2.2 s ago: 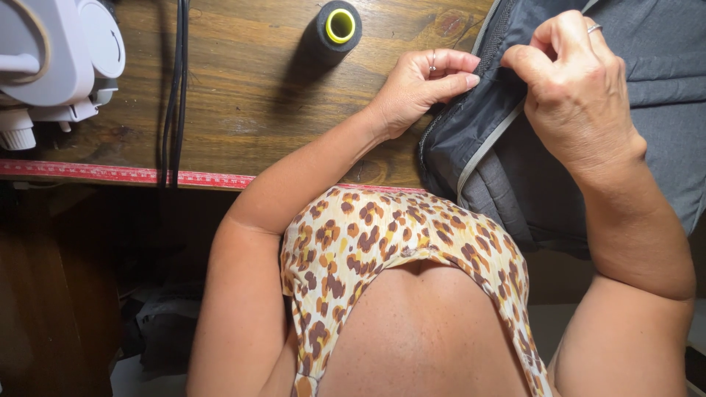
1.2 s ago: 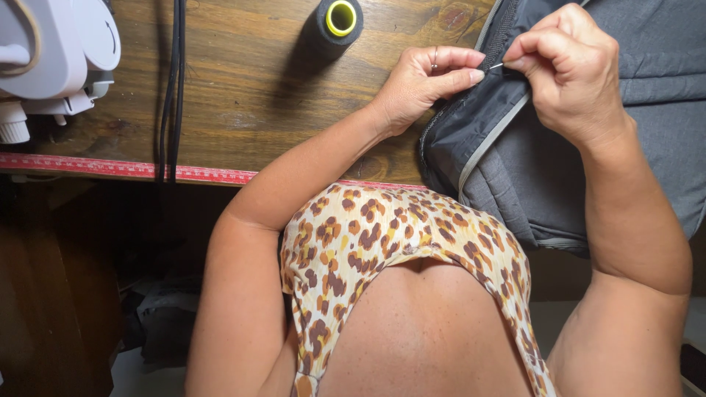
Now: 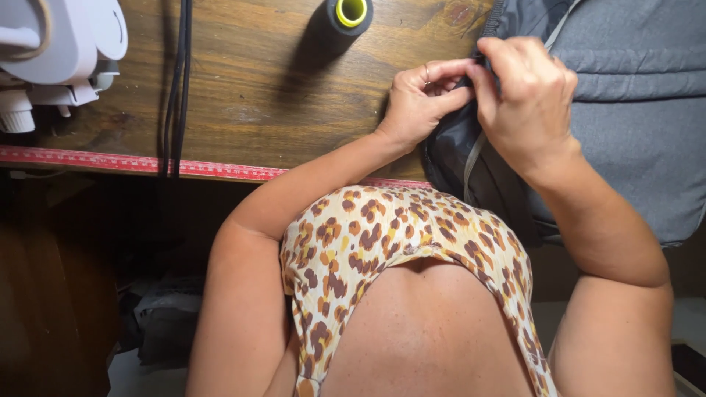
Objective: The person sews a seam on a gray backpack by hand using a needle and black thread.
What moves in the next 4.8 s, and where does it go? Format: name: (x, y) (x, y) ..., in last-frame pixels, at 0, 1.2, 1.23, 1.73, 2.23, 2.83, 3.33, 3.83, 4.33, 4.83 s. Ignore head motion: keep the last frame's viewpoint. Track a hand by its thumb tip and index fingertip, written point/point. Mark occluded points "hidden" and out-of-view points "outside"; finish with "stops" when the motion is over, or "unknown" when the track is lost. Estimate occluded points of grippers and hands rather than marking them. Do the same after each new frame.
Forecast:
gray backpack: (579, 116) (592, 102) (593, 101) (597, 102) (593, 103) stops
left hand: (472, 90)/(473, 64) (477, 54)/(473, 44) (477, 54)/(473, 43) (486, 44)/(484, 36) (482, 29)/(488, 35) (488, 34)/(494, 27) (488, 35)/(491, 27) (491, 35)/(492, 28) (490, 42)/(493, 30) (485, 56)/(488, 32)
right hand: (472, 63)/(483, 46) outside/(677, 14) (664, 0)/(638, 16) outside/(613, 7) unknown

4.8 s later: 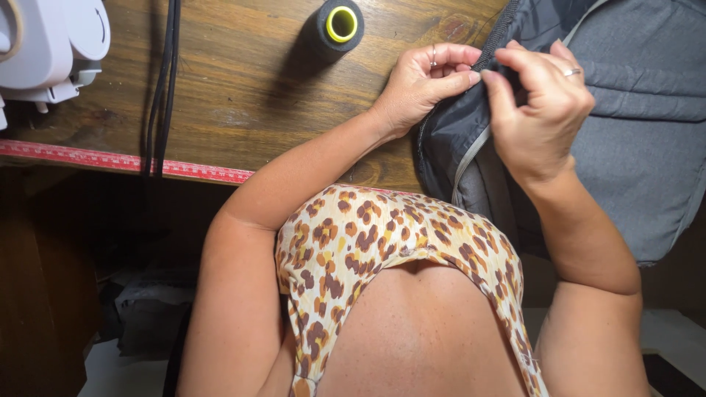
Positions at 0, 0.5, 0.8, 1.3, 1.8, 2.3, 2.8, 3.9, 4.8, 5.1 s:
right hand: (488, 69)/(496, 56) (447, 78)/(445, 93) (342, 215)/(318, 205) (677, 15)/(655, 17) (535, 37)/(511, 45) (539, 36)/(516, 44) (529, 40)/(509, 50) (502, 43)/(504, 53) (511, 47)/(511, 56) (493, 55)/(502, 57)

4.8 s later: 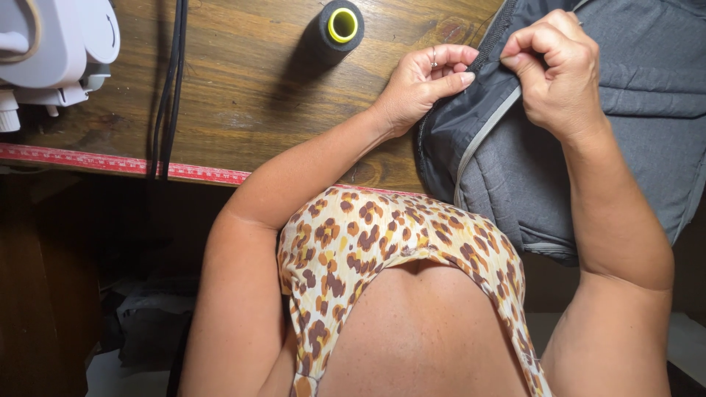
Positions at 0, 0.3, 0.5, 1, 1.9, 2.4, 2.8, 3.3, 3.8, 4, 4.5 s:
sewing needle with black thread: (495, 62) (487, 64) (483, 63) (472, 62) (475, 63) (422, 100) (369, 139) (431, 146) hidden hidden hidden
gray backpack: (574, 125) (572, 124) (573, 124) (578, 122) (577, 120) (588, 121) (583, 118) (579, 113) (580, 120) stops
left hand: (471, 80)/(476, 56) (472, 79)/(475, 56) (473, 80)/(476, 55) (447, 73)/(475, 53) (452, 79)/(474, 55) (453, 109)/(453, 86) (455, 94)/(450, 78) (461, 83)/(459, 59) (460, 69)/(466, 64) (470, 70)/(474, 60) (471, 73)/(474, 61)
right hand: (508, 47)/(508, 55) (490, 55)/(499, 56) (497, 60)/(494, 64) (472, 84)/(481, 88) (518, 40)/(521, 39) (453, 70)/(459, 81) (388, 143)/(364, 110) (470, 138)/(435, 132) unknown

